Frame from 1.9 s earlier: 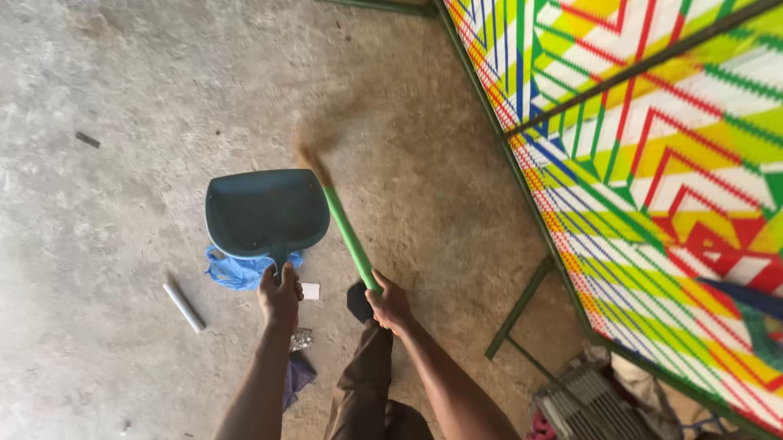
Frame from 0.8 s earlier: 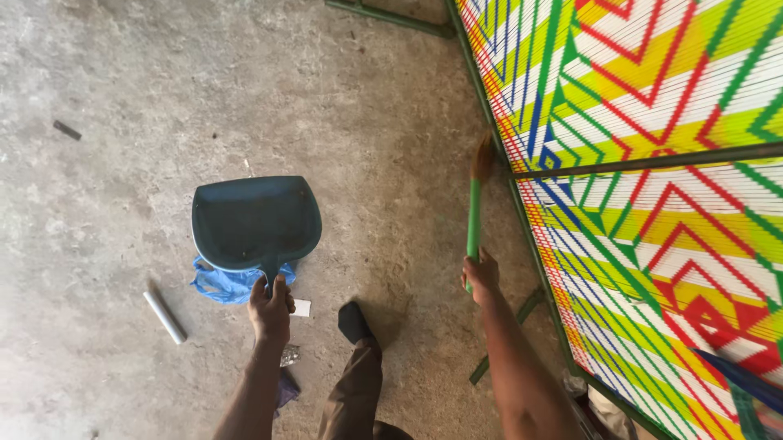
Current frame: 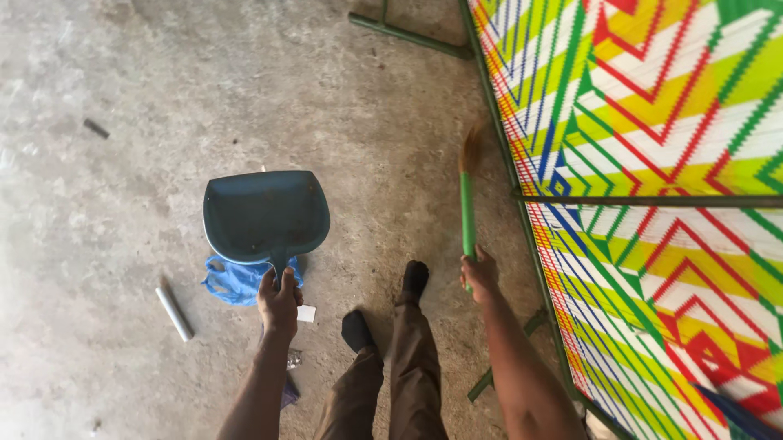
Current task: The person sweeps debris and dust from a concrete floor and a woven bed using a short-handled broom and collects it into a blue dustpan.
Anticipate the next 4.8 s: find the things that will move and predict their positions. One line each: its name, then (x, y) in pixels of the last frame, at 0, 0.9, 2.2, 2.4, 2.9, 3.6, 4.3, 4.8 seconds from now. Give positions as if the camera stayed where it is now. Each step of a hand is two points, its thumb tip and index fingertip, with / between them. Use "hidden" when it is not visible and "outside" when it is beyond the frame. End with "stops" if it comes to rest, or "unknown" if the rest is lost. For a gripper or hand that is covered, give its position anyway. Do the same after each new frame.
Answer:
blue plastic dustpan: (266, 219) (293, 199) (302, 164) (297, 162) (275, 150) (304, 111) (317, 104) (319, 99)
green-handled grass broom: (466, 205) (412, 178) (452, 122) (368, 115) (370, 100) (471, 69) (425, 18) (445, 8)
left hand: (290, 269)/(289, 267) (323, 245)/(320, 243) (332, 210)/(329, 210) (327, 206)/(323, 206) (305, 191)/(302, 192) (329, 156)/(325, 157) (350, 146)/(344, 149) (353, 139)/(347, 144)
right hand: (462, 256)/(467, 245) (430, 237)/(430, 226) (453, 177)/(460, 164) (404, 175)/(405, 158) (390, 158)/(396, 141) (474, 111)/(479, 100) (471, 83)/(474, 66) (479, 83)/(487, 65)

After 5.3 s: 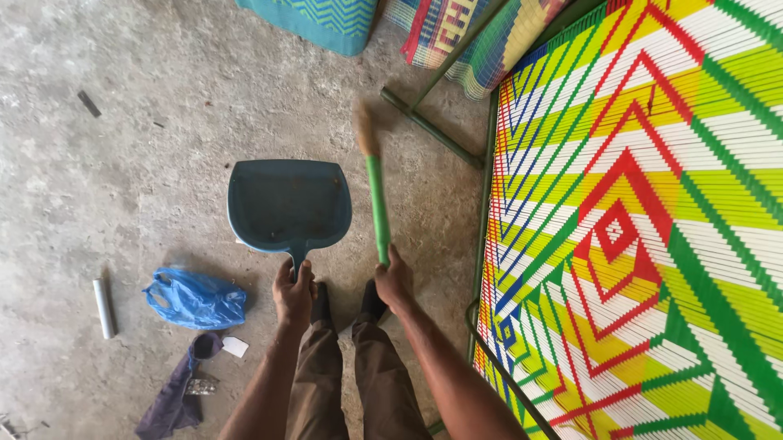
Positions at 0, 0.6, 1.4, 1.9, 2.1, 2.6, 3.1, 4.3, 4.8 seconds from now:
blue plastic dustpan: (290, 209) (266, 216) (203, 214) (232, 197) (245, 182) (234, 190) (207, 221) (154, 275) (126, 272)
green-handled grass broom: (376, 187) (426, 226) (331, 148) (391, 124) (414, 89) (340, 128) (284, 110) (225, 155) (284, 168)
left hand: (307, 262)/(304, 256) (282, 273)/(281, 265) (229, 268)/(232, 262) (264, 243)/(265, 240) (276, 229)/(276, 224) (272, 232)/(270, 231) (254, 255)/(256, 254) (208, 301)/(209, 300) (178, 304)/(180, 301)
right hand: (381, 269)/(393, 248) (405, 267)/(418, 254) (359, 215)/(370, 191) (423, 181)/(426, 157) (436, 167)/(444, 142) (387, 195)/(390, 171) (334, 160)/(333, 134) (281, 208)/(285, 183) (302, 216)/(311, 194)

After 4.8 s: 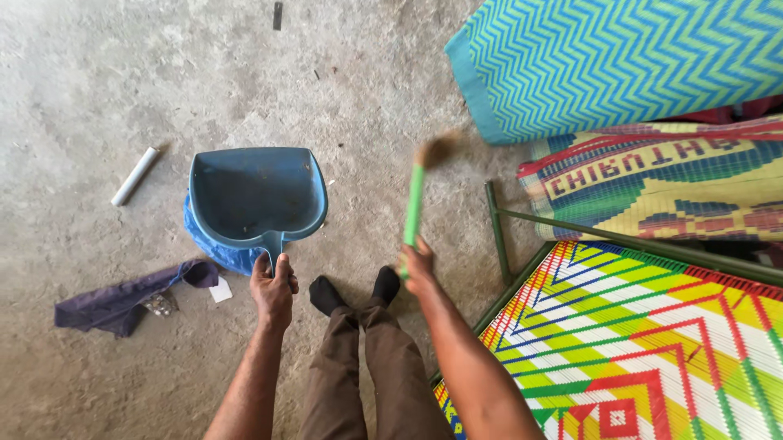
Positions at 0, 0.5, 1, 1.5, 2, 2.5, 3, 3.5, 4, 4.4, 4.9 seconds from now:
blue plastic dustpan: (258, 199) (244, 202) (249, 204) (248, 201) (238, 194) (228, 203) (272, 164) (259, 158) (250, 179) (249, 193) (207, 216)
green-handled grass broom: (415, 202) (430, 211) (388, 188) (327, 205) (423, 175) (394, 133) (385, 76) (328, 57) (333, 62) (421, 98) (292, 103)
left hand: (284, 258)/(275, 250) (273, 260)/(267, 254) (275, 262)/(265, 256) (271, 262)/(260, 255) (266, 252)/(261, 246) (266, 253)/(259, 251) (313, 212)/(308, 211) (305, 204)/(304, 207) (297, 219)/(295, 218) (291, 233)/(291, 233) (249, 257)/(251, 257)
right hand: (403, 247)/(415, 233) (408, 256)/(423, 244) (382, 266)/(397, 245) (330, 276)/(342, 254) (408, 219)/(418, 208) (382, 194)/(390, 178) (395, 148)/(402, 126) (354, 118)/(356, 95) (348, 117)/(354, 96) (413, 158)/(425, 142) (320, 170)/(323, 144)

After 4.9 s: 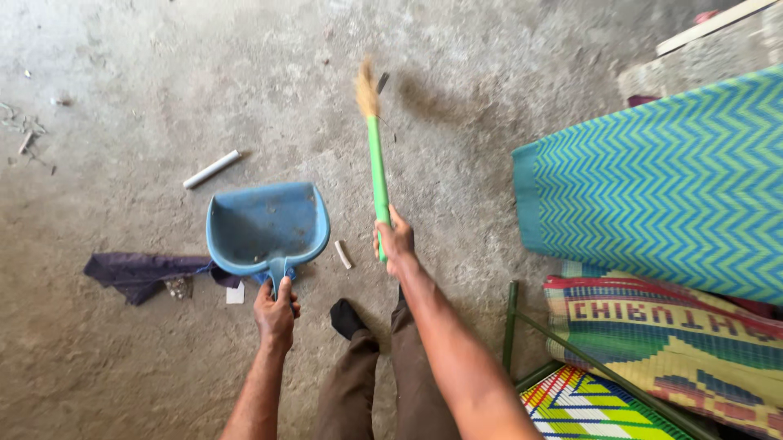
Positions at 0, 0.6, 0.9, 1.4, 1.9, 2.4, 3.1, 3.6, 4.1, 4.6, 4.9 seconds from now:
blue plastic dustpan: (268, 230) (277, 237) (267, 236) (265, 232) (268, 227) (259, 204) (279, 184) (300, 204) (343, 292) (501, 322) (565, 306)
green-handled grass broom: (377, 163) (380, 201) (409, 198) (354, 148) (359, 136) (435, 176) (406, 61) (375, 3) outside (414, 153) (480, 227)
left hand: (287, 278)/(288, 279) (287, 289)/(289, 290) (278, 286)/(282, 288) (276, 283)/(277, 279) (279, 276)/(283, 277) (281, 254)/(283, 250) (330, 214)/(335, 217) (363, 222)/(368, 225) (408, 284)/(406, 276) (551, 285)/(537, 270) (615, 269)/(601, 257)
right hand: (377, 226)/(387, 204) (366, 246)/(377, 231) (386, 246)/(400, 233) (350, 211)/(366, 194) (349, 175)/(360, 163) (414, 212)/(418, 207) (403, 102)/(402, 100) (401, 66)/(405, 61) (441, 6)/(449, 9) (485, 82)/(476, 80) (518, 156)/(508, 153)

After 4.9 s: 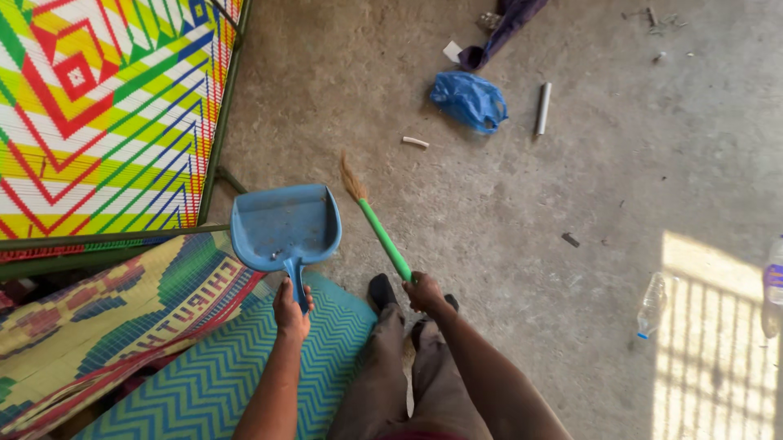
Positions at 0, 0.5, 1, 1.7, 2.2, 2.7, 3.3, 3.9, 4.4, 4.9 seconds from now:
blue plastic dustpan: (286, 229) (313, 238) (352, 232) (414, 236) (388, 244) (431, 262) (461, 275) (473, 276) (450, 268) (461, 260)
green-handled grass broom: (377, 225) (388, 224) (458, 232) (539, 265) (448, 267) (562, 287) (589, 319) (569, 328) (517, 280) (599, 304)
small dark flat strip: (570, 240) (570, 240) (570, 240) (570, 240) (570, 240) (572, 238) (632, 251) (696, 266) stops
left hand: (285, 279)/(297, 279) (303, 279)/(314, 284) (336, 269)/(344, 274) (394, 270)/(399, 271) (376, 278)/(378, 277) (411, 292)/(413, 295) (435, 301)/(436, 303) (445, 302)/(445, 304) (428, 297)/(430, 296) (438, 288)/(440, 290)
right hand: (404, 284)/(409, 283) (407, 276)/(412, 266) (464, 304)/(470, 292) (530, 330)/(540, 320) (468, 325)/(470, 314) (558, 355)/(564, 346) (585, 379)/(591, 371) (579, 397)/(581, 389) (542, 361)/(541, 347) (590, 360)/(599, 352)

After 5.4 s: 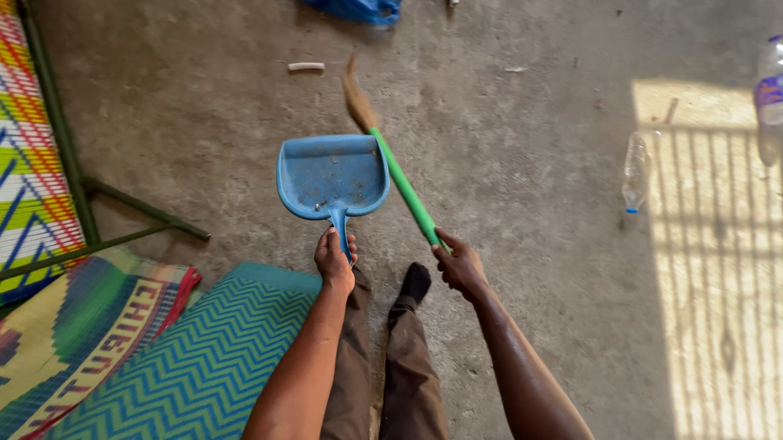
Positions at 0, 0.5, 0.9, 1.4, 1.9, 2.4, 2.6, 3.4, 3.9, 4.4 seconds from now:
blue plastic dustpan: (333, 178) (361, 175) (393, 159) (269, 198) (375, 149) (229, 205) (242, 191) (216, 170) (214, 168) (264, 134)
green-handled grass broom: (393, 165) (459, 164) (514, 156) (343, 164) (531, 139) (275, 162) (324, 137) (255, 124) (308, 104) (446, 73)
blue plastic bag: (356, 9) (356, 9) (356, 9) (356, 9) (356, 9) (356, 9) (356, 9) (356, 9) (356, 9) outside
short off-white stick: (306, 66) (306, 66) (306, 66) (306, 66) (306, 66) (306, 66) (306, 66) (306, 66) (306, 66) (512, 32)
left hand: (331, 230)/(340, 228) (350, 223)/(356, 221) (378, 210)/(384, 208) (270, 245)/(276, 241) (358, 203)/(367, 200) (236, 251)/(243, 246) (246, 238)/(254, 234) (230, 216)/(238, 212) (225, 214)/(234, 211) (260, 186)/(272, 185)
right hand: (434, 248)/(437, 229) (483, 235)/(488, 222) (526, 248)/(536, 232) (383, 222)/(387, 209) (535, 214)/(548, 202) (325, 209)/(329, 197) (368, 199)/(374, 187) (311, 192)/(320, 178) (349, 170)/(358, 158) (452, 153)/(468, 144)

